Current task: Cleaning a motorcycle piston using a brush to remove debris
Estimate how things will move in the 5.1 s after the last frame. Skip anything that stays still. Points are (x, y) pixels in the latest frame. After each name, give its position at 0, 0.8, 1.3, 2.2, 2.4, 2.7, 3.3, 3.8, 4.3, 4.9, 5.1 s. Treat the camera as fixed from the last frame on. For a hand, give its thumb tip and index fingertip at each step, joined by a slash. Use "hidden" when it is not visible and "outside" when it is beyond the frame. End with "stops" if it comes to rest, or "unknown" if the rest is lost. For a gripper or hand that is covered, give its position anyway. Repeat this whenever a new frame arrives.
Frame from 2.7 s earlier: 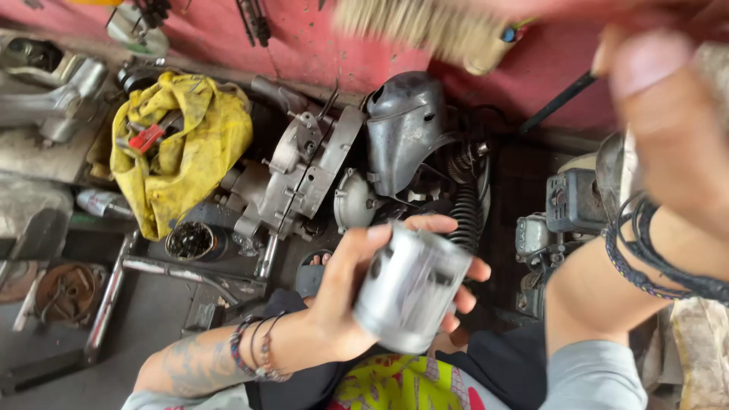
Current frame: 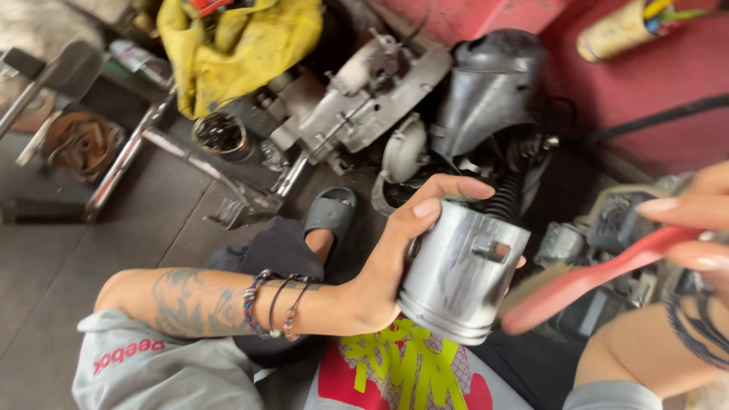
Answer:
silver metal piston: (461, 273) (541, 304) (550, 305) (541, 278) (557, 302) (591, 343) (593, 338) (562, 309) (542, 295) stops
red-handled brush: (609, 270) (671, 256) (680, 220) outside (688, 273) (663, 343) (697, 350) outside outside (654, 243) outside
left hand: (438, 203)/(488, 201) (542, 230)/(584, 255) (566, 243)/(586, 261) (556, 249)/(588, 255) (586, 295)/(609, 269) (601, 374)/(626, 329) (615, 328)/(630, 316) (571, 366)/(590, 289) (564, 357)/(565, 276) (570, 345)/(563, 270) (568, 349)/(562, 273)
right hand: (687, 242)/(648, 204) outside/(719, 210) outside outside (710, 276)/(727, 228) outside/(675, 324) (718, 368)/outside outside outside (676, 234)/(692, 223) outside

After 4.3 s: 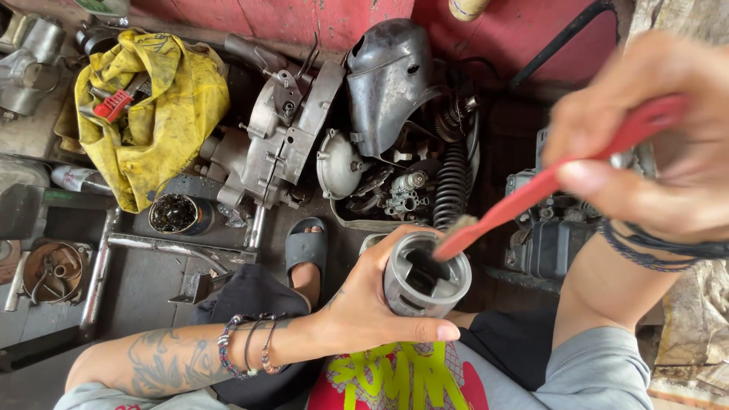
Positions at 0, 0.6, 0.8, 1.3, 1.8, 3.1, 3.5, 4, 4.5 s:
silver metal piston: (427, 276) (430, 269) (429, 272) (433, 271) (431, 273) (433, 276) (411, 269) (356, 287) (328, 290)
red-handled brush: (552, 180) (484, 196) (542, 180) (478, 200) (500, 237) (502, 254) (473, 278) (434, 250) (387, 269)
left hand: (452, 330)/(450, 247) (459, 315)/(450, 242) (458, 319)/(449, 245) (462, 315)/(453, 250) (459, 318)/(452, 246) (461, 324)/(452, 246) (441, 316)/(430, 234) (381, 338)/(371, 245) (354, 344)/(346, 249)
right hand: (546, 165)/(569, 137) (497, 181)/(506, 166) (538, 164)/(560, 142) (492, 181)/(503, 162) (526, 253)/(513, 222) (510, 266)/(508, 256) (472, 284)/(469, 272) (446, 212)/(439, 204) (389, 245)/(394, 255)

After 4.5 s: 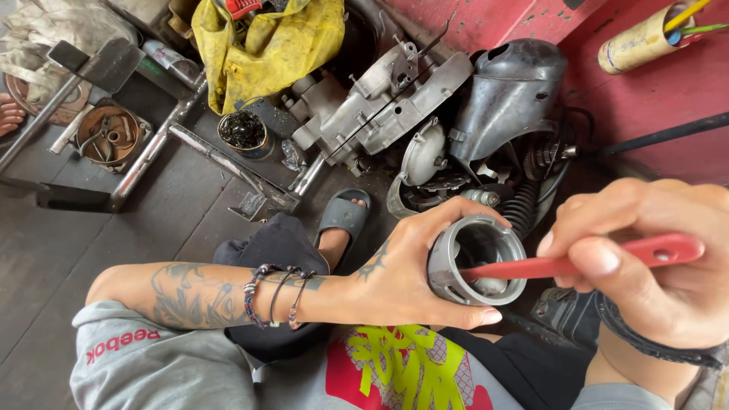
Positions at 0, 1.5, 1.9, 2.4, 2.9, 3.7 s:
silver metal piston: (476, 261) (482, 271) (497, 275) (534, 289) (559, 294) (564, 304)
red-handled brush: (564, 265) (566, 278) (583, 280) (710, 308) (692, 305) (703, 269)
left hand: (498, 320)/(503, 230) (500, 329)/(509, 240) (519, 335)/(523, 247) (557, 349)/(561, 263) (582, 352)/(584, 268) (582, 365)/(590, 278)
right hand: (602, 243)/(562, 255) (621, 266)/(568, 268) (616, 258)/(573, 259) outside/(686, 272) (714, 271)/(658, 279) outside

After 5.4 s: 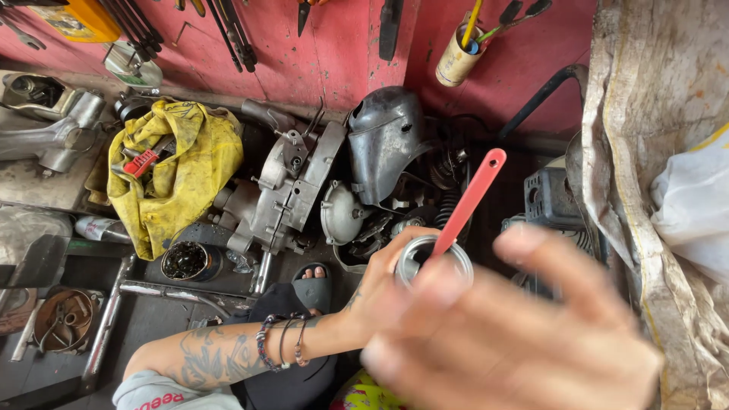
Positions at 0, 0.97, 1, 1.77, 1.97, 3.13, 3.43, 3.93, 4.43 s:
silver metal piston: (434, 265) (420, 281) (422, 281) (424, 290) (427, 288) (419, 288) (409, 301) (411, 315) (404, 309)
red-handled brush: (467, 205) (442, 259) (436, 253) (528, 214) (445, 233) (577, 241) (514, 213) (480, 315) (481, 277)
left hand: (453, 311)/(448, 246) (447, 318)/(437, 258) (448, 318)/(436, 260) (447, 328)/(438, 258) (453, 326)/(441, 257) (442, 318)/(438, 260) (433, 332)/(436, 278) (432, 362)/(436, 287) (428, 356)/(426, 278)
right hand: (429, 371)/(379, 338) (415, 298)/(434, 273) (412, 290)/(428, 271) (533, 182)/(504, 190) (416, 226)/(429, 218) (680, 189)/(674, 164) (533, 275)/(516, 238) (496, 303)/(490, 310) (492, 271)/(503, 269)

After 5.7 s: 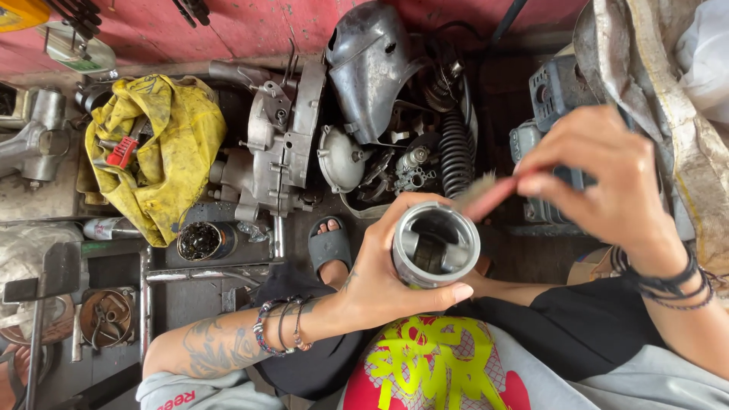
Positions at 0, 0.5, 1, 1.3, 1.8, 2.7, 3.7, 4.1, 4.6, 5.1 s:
silver metal piston: (435, 246) (435, 248) (453, 261) (456, 267) (411, 215) (464, 251) (458, 261) stops
red-handled brush: (507, 186) (507, 238) (506, 200) (497, 175) (460, 269) (529, 278) (499, 259) (503, 274) (507, 260) (513, 231)
left hand: (467, 288)/(451, 213) (463, 289)/(451, 212) (474, 304)/(472, 220) (473, 314)/(473, 233) (397, 184)/(433, 201) (468, 306)/(467, 227) (470, 306)/(473, 226) (471, 311)/(482, 238) (474, 312)/(480, 240) (468, 307)/(475, 239)
right hand: (520, 192)/(521, 177) (515, 226)/(524, 208) (511, 208)/(520, 203) (503, 183)/(518, 182) (433, 272)/(441, 199) (478, 299)/(472, 209) (511, 220)/(518, 216) (516, 240)/(515, 236) (525, 212)/(532, 225) (531, 193)/(544, 209)

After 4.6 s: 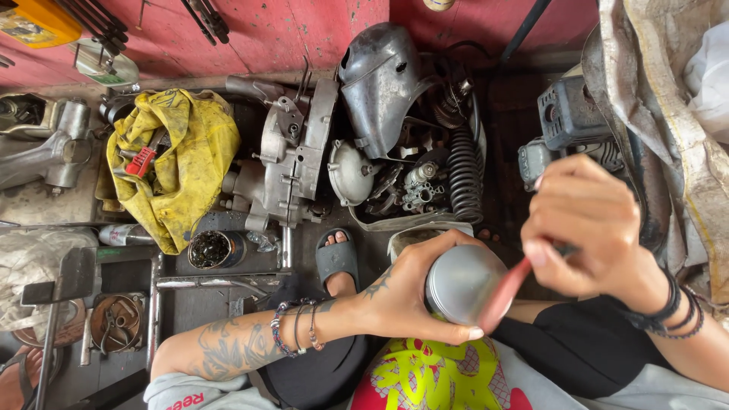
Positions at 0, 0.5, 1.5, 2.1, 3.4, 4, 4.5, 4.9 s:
red-handled brush: (513, 280) (519, 252) (513, 256) (508, 249) (513, 286) (524, 247) (518, 269) (520, 273)
right hand: (530, 234)/(538, 246) (537, 216)/(550, 230) (518, 220)/(517, 222) (507, 236)/(519, 208) (511, 266)/(518, 235) (525, 240)/(531, 212) (518, 257)/(523, 224) (521, 264)/(524, 230)

